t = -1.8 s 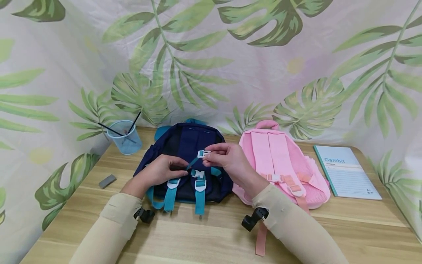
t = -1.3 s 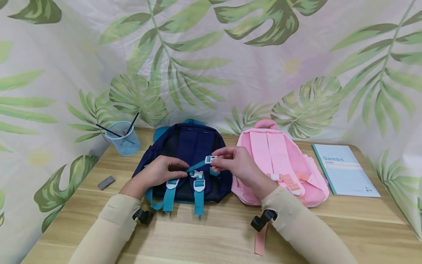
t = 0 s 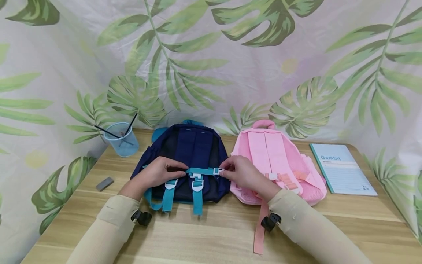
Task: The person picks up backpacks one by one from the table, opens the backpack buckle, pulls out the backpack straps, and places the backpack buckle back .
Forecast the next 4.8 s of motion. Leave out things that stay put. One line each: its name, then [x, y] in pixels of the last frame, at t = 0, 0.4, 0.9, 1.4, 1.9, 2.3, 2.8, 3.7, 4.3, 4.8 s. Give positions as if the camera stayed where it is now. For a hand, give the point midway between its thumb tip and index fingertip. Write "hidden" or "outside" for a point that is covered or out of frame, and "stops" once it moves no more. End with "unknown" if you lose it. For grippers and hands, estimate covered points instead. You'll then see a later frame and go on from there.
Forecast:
left hand: [180, 171] [179, 171] [180, 171] [179, 165] [189, 159] [209, 161] [229, 166] [256, 170] [259, 175] [259, 176]
right hand: [213, 171] [213, 172] [213, 173] [220, 170] [238, 172] [254, 174] [265, 173] [267, 175] stops

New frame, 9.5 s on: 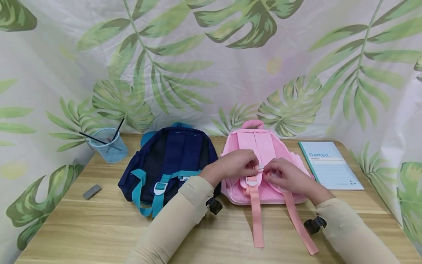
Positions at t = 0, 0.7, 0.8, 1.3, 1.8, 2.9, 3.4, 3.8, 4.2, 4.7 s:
right hand: [256, 175] [256, 173] [256, 172] [259, 166] [259, 163] [256, 164] [256, 163] [257, 164] [254, 164] [260, 167]

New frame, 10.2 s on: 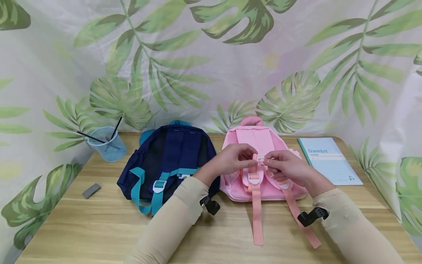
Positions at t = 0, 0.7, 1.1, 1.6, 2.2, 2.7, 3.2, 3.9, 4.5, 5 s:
right hand: [255, 164] [256, 162] [256, 162] [259, 159] [257, 160] [256, 159] [257, 159] [258, 156] [259, 156] [261, 156]

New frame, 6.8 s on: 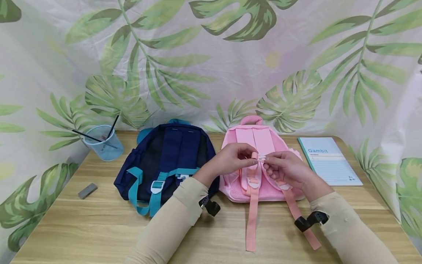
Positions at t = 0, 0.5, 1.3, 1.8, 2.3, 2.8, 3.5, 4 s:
left hand: [248, 159] [250, 160] [252, 166] [252, 168] [252, 169] [253, 153] stops
right hand: [256, 159] [255, 157] [258, 157] [260, 155] [263, 152] [261, 153] [259, 157] [255, 157]

